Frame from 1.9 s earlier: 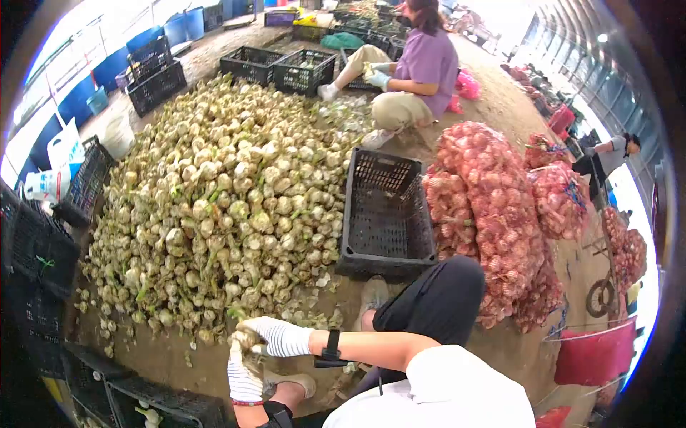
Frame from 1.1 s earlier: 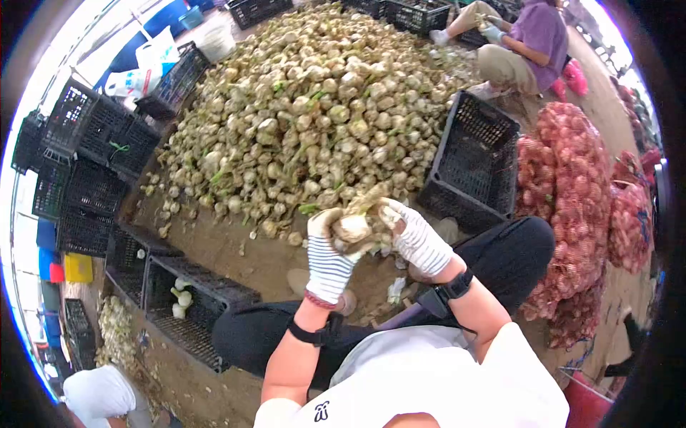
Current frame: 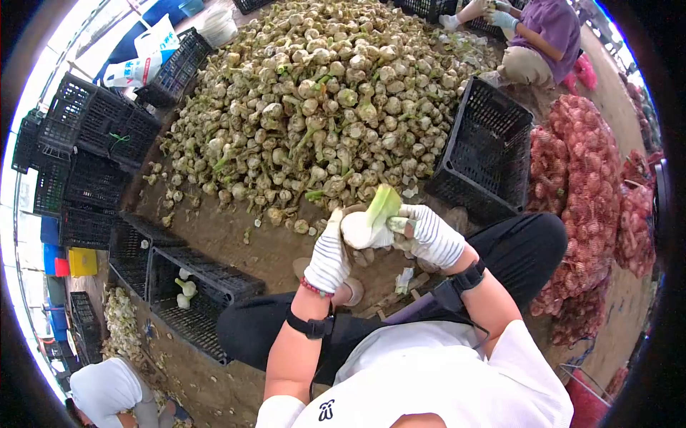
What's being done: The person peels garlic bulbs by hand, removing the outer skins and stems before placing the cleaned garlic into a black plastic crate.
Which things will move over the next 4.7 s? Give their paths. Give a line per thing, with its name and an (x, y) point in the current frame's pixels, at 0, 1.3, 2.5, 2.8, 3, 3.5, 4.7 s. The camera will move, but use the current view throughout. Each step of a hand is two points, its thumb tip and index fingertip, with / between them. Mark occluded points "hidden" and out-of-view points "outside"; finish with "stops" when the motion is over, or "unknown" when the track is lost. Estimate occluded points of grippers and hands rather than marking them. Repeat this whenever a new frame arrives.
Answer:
garlic bulb with stem: (359, 229) (356, 225) (326, 221) (313, 222) (318, 219) (291, 225) hidden
left hand: (341, 209)/(364, 213) (328, 222)/(326, 208) (302, 216)/(315, 209) (301, 215)/(314, 203) (299, 212)/(315, 200) (274, 220)/(279, 218) (340, 210)/(342, 204)
right hand: (391, 223)/(379, 222) (417, 210)/(418, 201) (340, 221)/(342, 218) (373, 213)/(370, 208) (368, 229)/(358, 203) (356, 224)/(347, 227) (382, 173)/(381, 164)

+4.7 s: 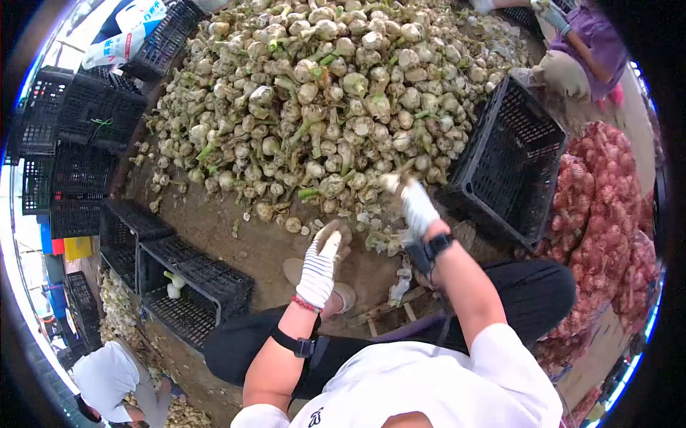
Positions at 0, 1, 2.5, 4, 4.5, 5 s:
garlic bulb with stem: (392, 183) (356, 220) (365, 241) (314, 232) (150, 260) (168, 277)
left hand: (335, 236)/(338, 225) (353, 276)/(340, 238) (375, 258)/(372, 252) (265, 267)/(277, 258) (197, 258)/(207, 248) (337, 254)/(318, 220)
right hand: (389, 189)/(389, 175) (381, 264)/(371, 239) (405, 288)/(393, 277) (311, 287)/(304, 286) (346, 189)/(342, 174) (346, 231)/(329, 213)

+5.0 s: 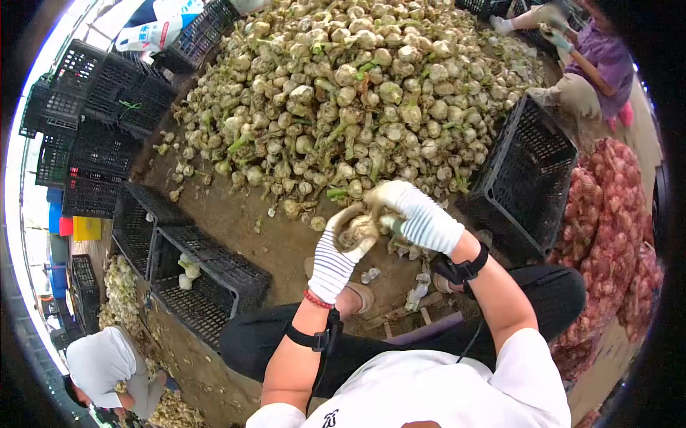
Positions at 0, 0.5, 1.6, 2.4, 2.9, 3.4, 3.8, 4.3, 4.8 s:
garlic bulb with stem: (361, 227) (381, 249) (384, 250) (399, 240) (386, 239) (398, 245) (393, 248) (395, 253) (362, 252)
left hand: (374, 241)/(357, 209) (392, 263)/(372, 231) (392, 262)/(373, 229) (380, 235)/(372, 224) (362, 239)/(365, 236) (381, 251)/(382, 243) (380, 261)/(380, 253) (363, 247)/(367, 243) (346, 241)/(353, 230)
right hand: (385, 219)/(372, 200) (400, 239)/(388, 238) (407, 245)/(393, 230) (418, 244)/(407, 235) (425, 252)/(418, 244) (420, 253)/(417, 238) (412, 245)/(413, 235) (412, 268)/(406, 231) (396, 283)/(394, 277)

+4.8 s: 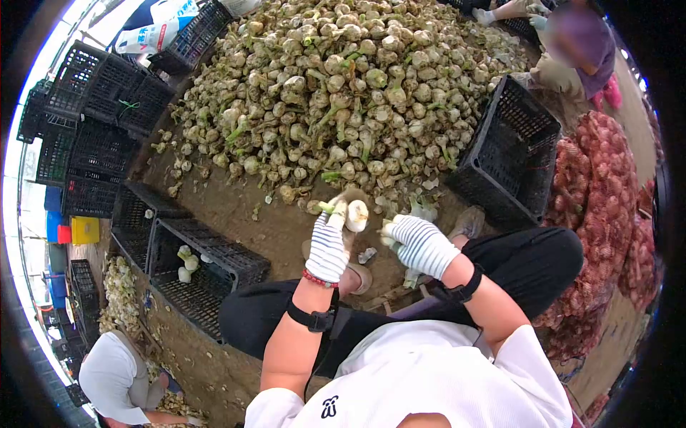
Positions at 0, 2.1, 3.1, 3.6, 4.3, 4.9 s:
garlic bulb with stem: hidden hidden (384, 202) (381, 205) (394, 216) (362, 199)
left hand: (340, 204)/(347, 195) (284, 187)/(294, 177) (405, 227)/(376, 185) (376, 196)/(386, 188) (385, 222)/(383, 207) (330, 217)/(326, 199)
right hand: (391, 245)/(388, 238) (373, 164)/(371, 162) (400, 193)/(390, 183) (419, 208)/(408, 201) (421, 215)/(413, 211) (405, 226)/(391, 217)

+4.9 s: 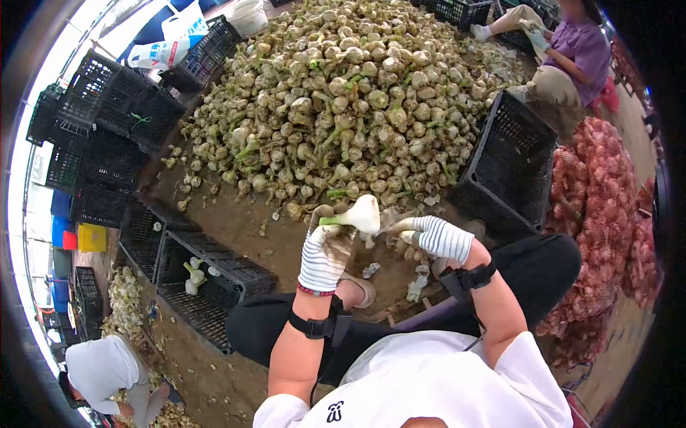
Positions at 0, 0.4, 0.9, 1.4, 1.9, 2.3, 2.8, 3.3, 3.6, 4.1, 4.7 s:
garlic bulb with stem: (364, 214) (229, 225) (223, 298) stops
garlic bulb with stem: hidden hidden hidden (372, 195) (392, 216) (388, 217) (393, 214) (403, 210) (392, 222) (391, 208) (392, 211)
left hand: (334, 229)/(330, 212) (226, 243)/(227, 229) (262, 205)/(275, 198) (380, 209)/(361, 183) (403, 233)/(383, 196) (399, 239)/(377, 198) (401, 231)/(377, 191) (397, 208)/(391, 193) (382, 210)/(381, 208) (388, 231)/(394, 208) (380, 224)/(378, 211)
right hand: (405, 238)/(391, 229) (398, 195)/(393, 193) (375, 196)/(384, 182) (394, 194)/(376, 182) (405, 203)/(396, 199) (399, 209)/(392, 198) (413, 209)/(406, 198) (428, 225)/(417, 215) (438, 221)/(431, 218) (410, 221)/(412, 211) (425, 221)/(421, 198)

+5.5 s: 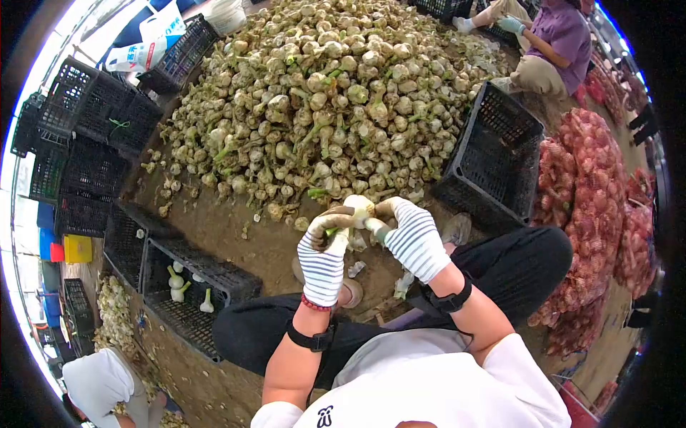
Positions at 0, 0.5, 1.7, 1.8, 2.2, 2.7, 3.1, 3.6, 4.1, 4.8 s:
garlic bulb with stem: (359, 210) (364, 214) (377, 211) (385, 213) (389, 209) (399, 208) (196, 219) hidden hidden hidden
garlic bulb with stem: hidden hidden hidden hidden hidden hidden hidden hidden (368, 186) (430, 194)
left hand: (345, 227)/(348, 221) (352, 231)/(354, 222) (372, 234)/(380, 231) (369, 228)/(373, 230) (379, 226)/(383, 225) (376, 218)/(377, 219) (191, 233)/(180, 231) (289, 173)/(281, 163) (360, 185)/(357, 181) (441, 213)/(421, 172)
right hand: (373, 224)/(379, 209) (385, 216)/(386, 205) (397, 223)/(400, 212) (410, 213)/(411, 205) (405, 212)/(404, 201) (429, 223)/(424, 210) (394, 201)/(393, 199) (378, 186)/(379, 192) (392, 181)/(385, 172) (448, 183)/(435, 170)

